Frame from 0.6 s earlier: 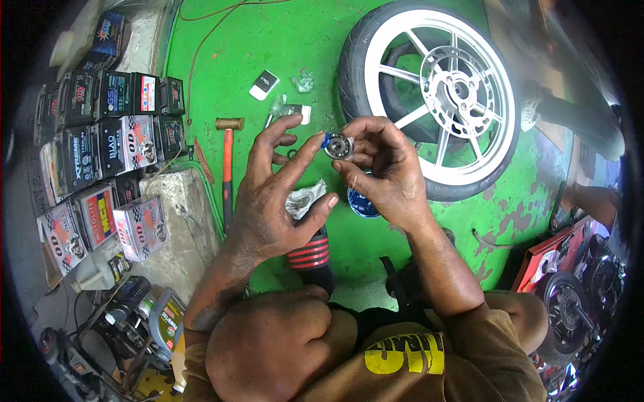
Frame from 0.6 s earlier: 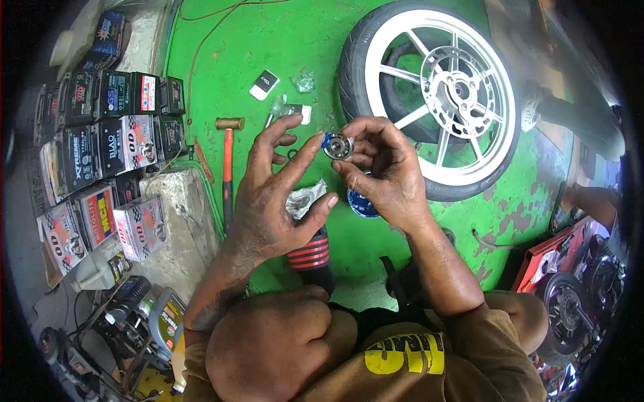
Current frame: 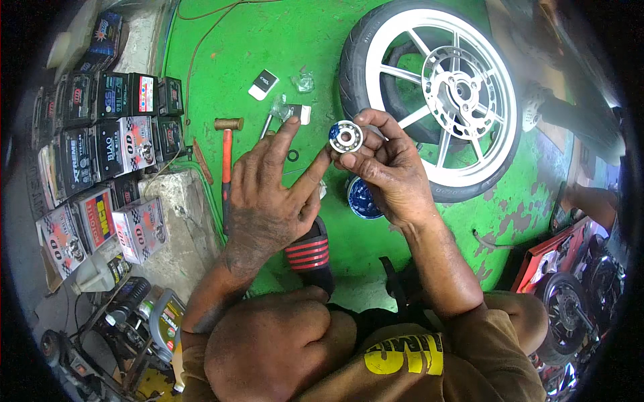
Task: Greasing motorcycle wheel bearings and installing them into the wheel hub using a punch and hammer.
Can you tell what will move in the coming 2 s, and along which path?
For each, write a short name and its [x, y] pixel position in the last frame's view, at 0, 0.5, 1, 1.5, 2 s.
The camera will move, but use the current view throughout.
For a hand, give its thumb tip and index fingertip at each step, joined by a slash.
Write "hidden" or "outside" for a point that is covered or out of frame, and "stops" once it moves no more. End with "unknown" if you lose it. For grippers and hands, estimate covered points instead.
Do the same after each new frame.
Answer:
small steel ball bearing: [346, 137] [327, 147] [327, 150] [326, 161] [323, 156]
left hand: [305, 186]/[320, 141] [325, 201]/[317, 133] [285, 192]/[301, 154] [301, 198]/[318, 144] [297, 207]/[315, 161]
right hand: [349, 163]/[355, 118] [341, 161]/[336, 129] [340, 162]/[337, 132] [342, 168]/[331, 139] [343, 159]/[330, 137]

